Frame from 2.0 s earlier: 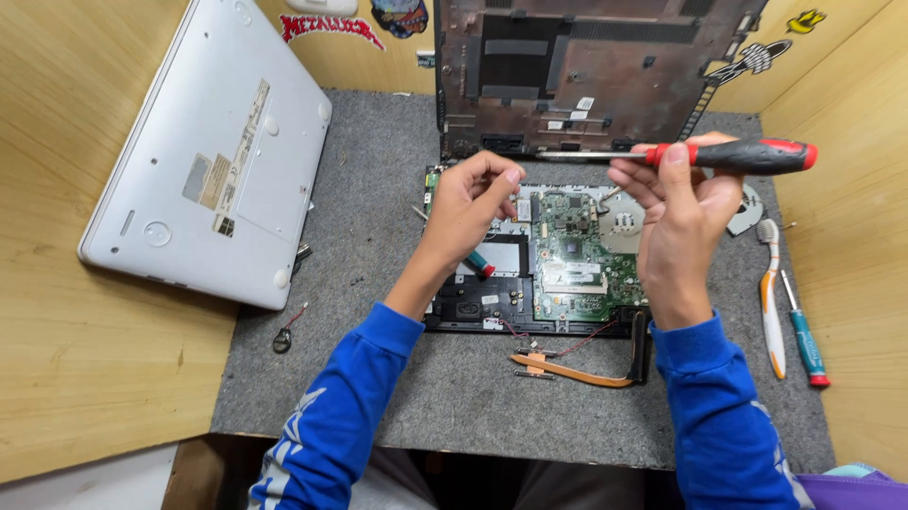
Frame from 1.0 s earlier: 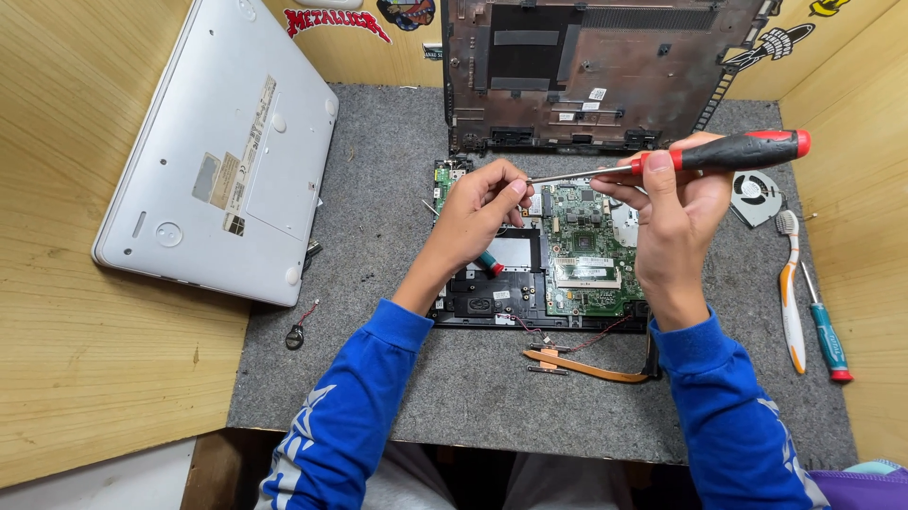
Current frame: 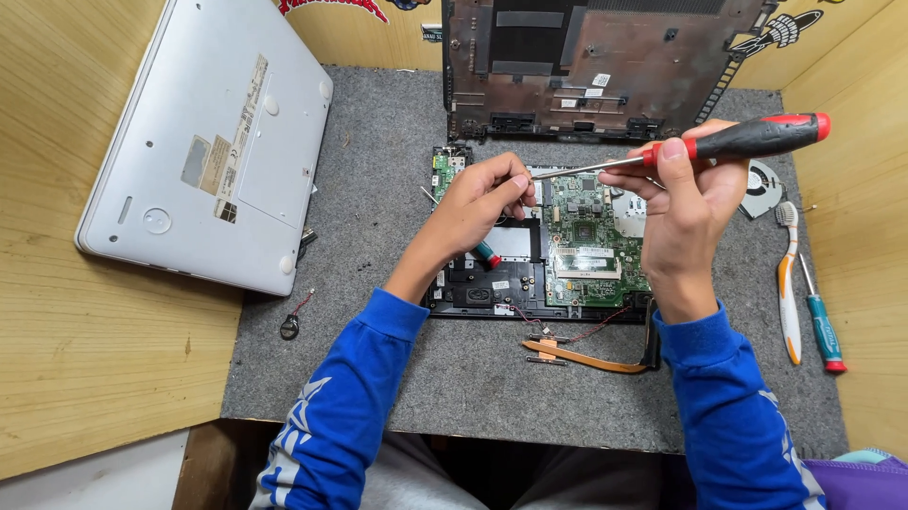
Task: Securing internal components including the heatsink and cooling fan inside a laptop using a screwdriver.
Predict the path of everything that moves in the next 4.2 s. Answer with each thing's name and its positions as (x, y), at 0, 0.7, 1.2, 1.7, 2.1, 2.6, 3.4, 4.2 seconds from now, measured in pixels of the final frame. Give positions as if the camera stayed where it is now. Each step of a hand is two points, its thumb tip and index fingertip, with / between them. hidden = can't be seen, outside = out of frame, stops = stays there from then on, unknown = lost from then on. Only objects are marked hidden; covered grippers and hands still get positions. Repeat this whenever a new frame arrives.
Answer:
red and black screwdriver: (675, 150) (664, 156) (682, 115) (631, 96) (623, 100) (577, 115) (604, 110) (578, 122)
left hand: (526, 179)/(525, 197) (527, 184)/(527, 196) (522, 176)/(538, 177) (542, 209)/(547, 197) (542, 208)/(546, 199) (536, 192)/(543, 180) stops
right hand: (668, 145)/(690, 137) (653, 152)/(681, 141) (675, 102)/(699, 92) (612, 82)/(639, 72) (603, 92)/(633, 76) (560, 121)/(576, 99) (584, 106)/(603, 91) (552, 126)/(579, 107)

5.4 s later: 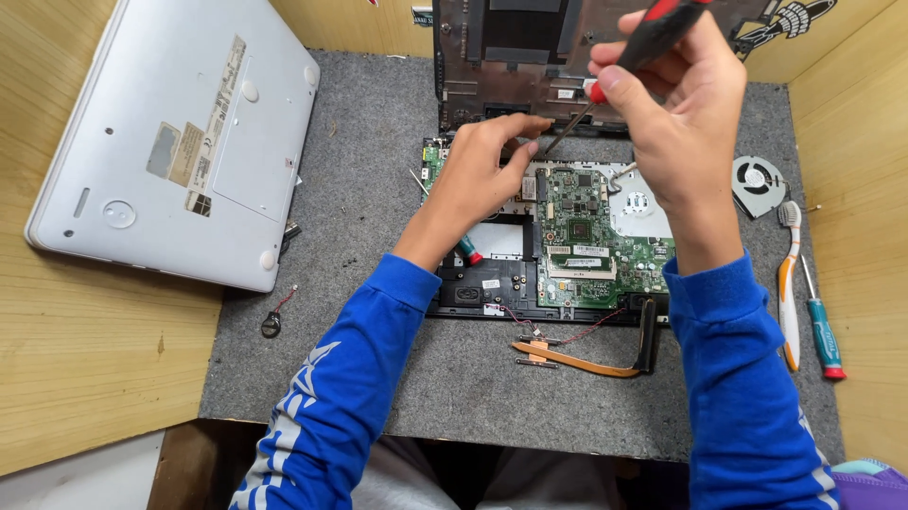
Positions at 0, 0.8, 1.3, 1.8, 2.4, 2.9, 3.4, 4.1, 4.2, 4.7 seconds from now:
red and black screwdriver: (607, 85) (649, 85) (659, 93) (663, 92) (650, 102) (628, 111) (610, 116) (629, 109) stops
left hand: (534, 145)/(550, 123) (528, 163)/(545, 134) (532, 152)/(541, 148) (523, 137)/(528, 146) (536, 155)/(518, 164) (542, 166)/(522, 164) (486, 159)/(520, 158) (513, 165)/(523, 165) stops
right hand: (601, 69)/(624, 30) (664, 63)/(697, 34) (677, 75)/(713, 49) (686, 74)/(723, 53) (673, 75)/(718, 57) (639, 89)/(684, 72) (619, 90)/(663, 70) (645, 81)/(683, 62) (638, 82)/(677, 66) (636, 83)/(673, 70)

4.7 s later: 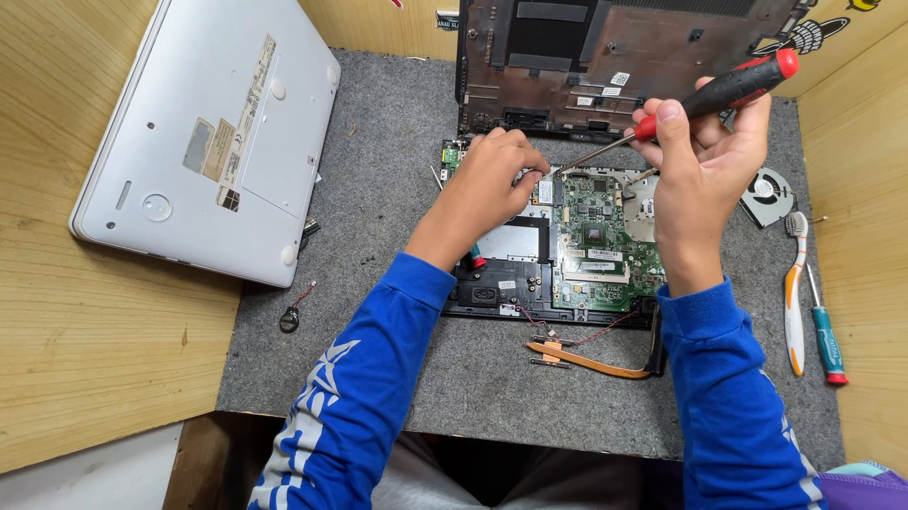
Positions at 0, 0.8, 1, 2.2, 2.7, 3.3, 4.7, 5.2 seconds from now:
red and black screwdriver: (654, 125) (651, 125) (638, 127) (628, 131) (633, 131) (630, 132) (631, 139) (637, 142)
right hand: (669, 98)/(705, 87) (645, 102)/(689, 94) (630, 108)/(676, 102) (625, 118)/(659, 94) (632, 114)/(668, 91) (628, 117)/(666, 92) (618, 132)/(648, 112) (621, 141)/(646, 118)

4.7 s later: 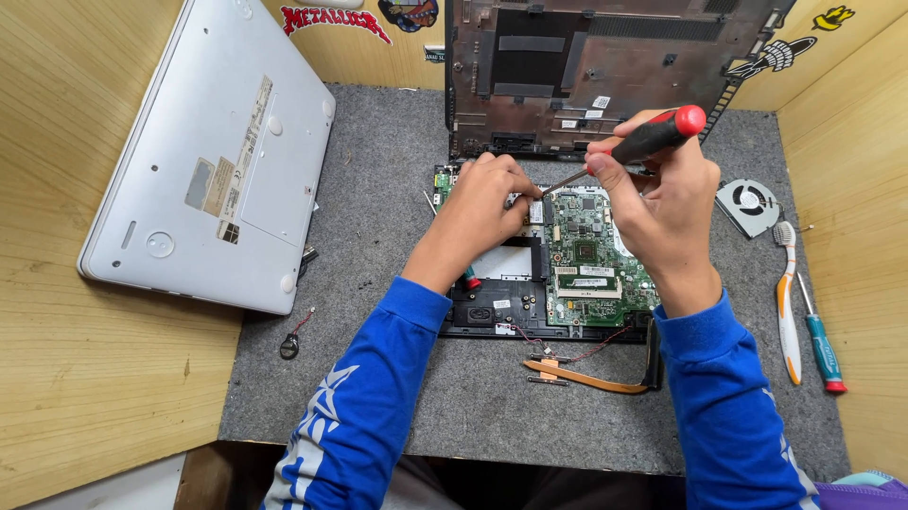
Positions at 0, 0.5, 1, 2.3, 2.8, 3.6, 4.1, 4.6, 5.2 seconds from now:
red and black screwdriver: (607, 159) (613, 162) (596, 158) (596, 108) (599, 113) (604, 132) (598, 126) (584, 122) (564, 123)
left hand: (526, 200)/(538, 198) (526, 199)/(540, 195) (527, 197)/(541, 196) (579, 185)/(572, 161) (574, 182)/(578, 151) (562, 182)/(567, 176) (559, 179)/(568, 174) (568, 173)/(567, 159) (560, 172)/(544, 190)
right hand: (594, 152)/(620, 134) (598, 161)/(619, 140) (573, 154)/(609, 147) (567, 117)/(581, 87) (570, 134)/(578, 100) (557, 145)/(561, 106) (551, 139)/(602, 146) (560, 140)/(605, 134) (546, 129)/(575, 129)

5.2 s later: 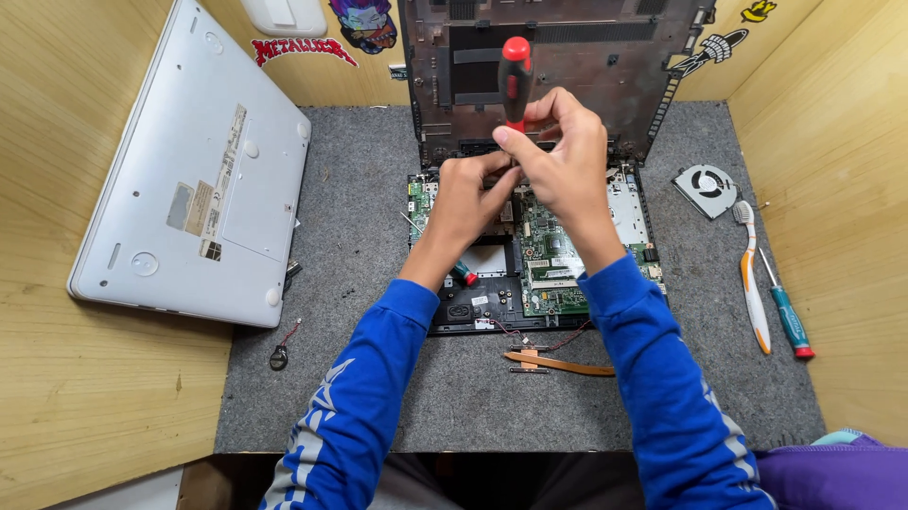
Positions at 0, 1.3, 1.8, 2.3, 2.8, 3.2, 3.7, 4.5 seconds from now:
red and black screwdriver: (515, 123) (499, 89) (546, 153) (550, 160) (541, 175) stops
orange and white toothbrush: (749, 273) (756, 256) (700, 266) (652, 253) (613, 320) (619, 327) (665, 275) (578, 336)
left hand: (520, 170)/(508, 188) (483, 149)/(491, 147) (495, 175)/(498, 169) (503, 177)/(501, 182) (495, 181)/(489, 190) stops
right hand: (500, 130)/(526, 128) (724, 250)/(758, 242) (685, 274)/(686, 231) (660, 265)/(636, 251) (622, 343)/(608, 311) (629, 347)/(619, 319) (675, 290)/(673, 281) (592, 361)/(584, 332)

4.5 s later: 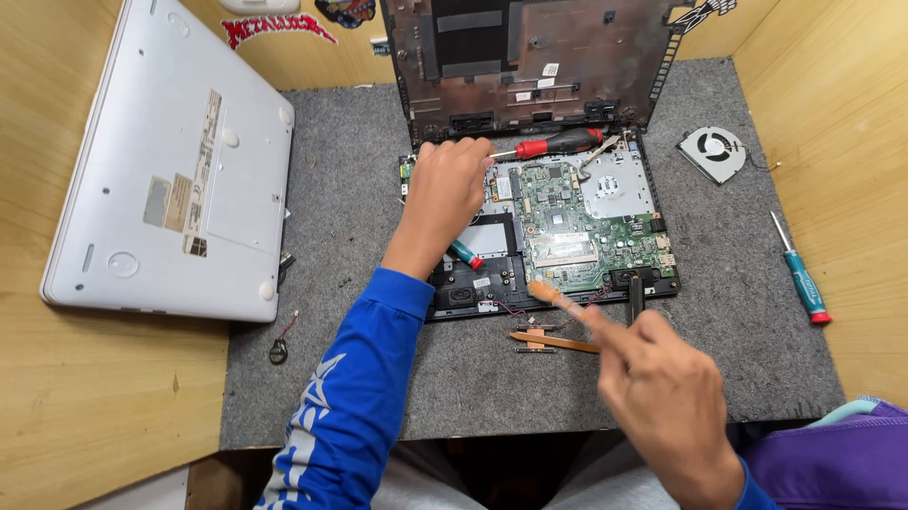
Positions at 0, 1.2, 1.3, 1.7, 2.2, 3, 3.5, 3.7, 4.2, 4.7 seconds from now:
red and black screwdriver: (533, 149) (529, 129) (527, 125) (519, 104) (516, 149) (490, 359) (491, 352) stops
orange and white toothbrush: (583, 315) (683, 243) (727, 245) (765, 259) stops
copper heatsink with black fins: (582, 346) (582, 346) (582, 346) (582, 346) (619, 353) (621, 209) (618, 205) (661, 179) (733, 166) (734, 170)
silver cooling fan: (714, 153) (714, 153) (714, 153) (714, 153) (714, 153) (714, 153) (714, 153) (714, 153) (734, 150) (664, 147)
left hand: (485, 157)/(484, 167) (478, 147)/(482, 156) (475, 142)/(480, 153) (463, 131)/(472, 139) (464, 159)/(473, 161) (434, 360)/(442, 354) (466, 335)/(471, 319) (543, 253)/(543, 251) (738, 161)/(727, 128) (669, 143)/(659, 123)
right hand: (599, 339)/(589, 310) (685, 254)/(668, 236) (732, 258)/(716, 236) (638, 319)/(662, 289) (663, 329)/(678, 304) (668, 185)/(675, 167) (659, 186)/(666, 170) (708, 161)/(718, 152) (782, 156)/(799, 138) (779, 158)/(791, 136)

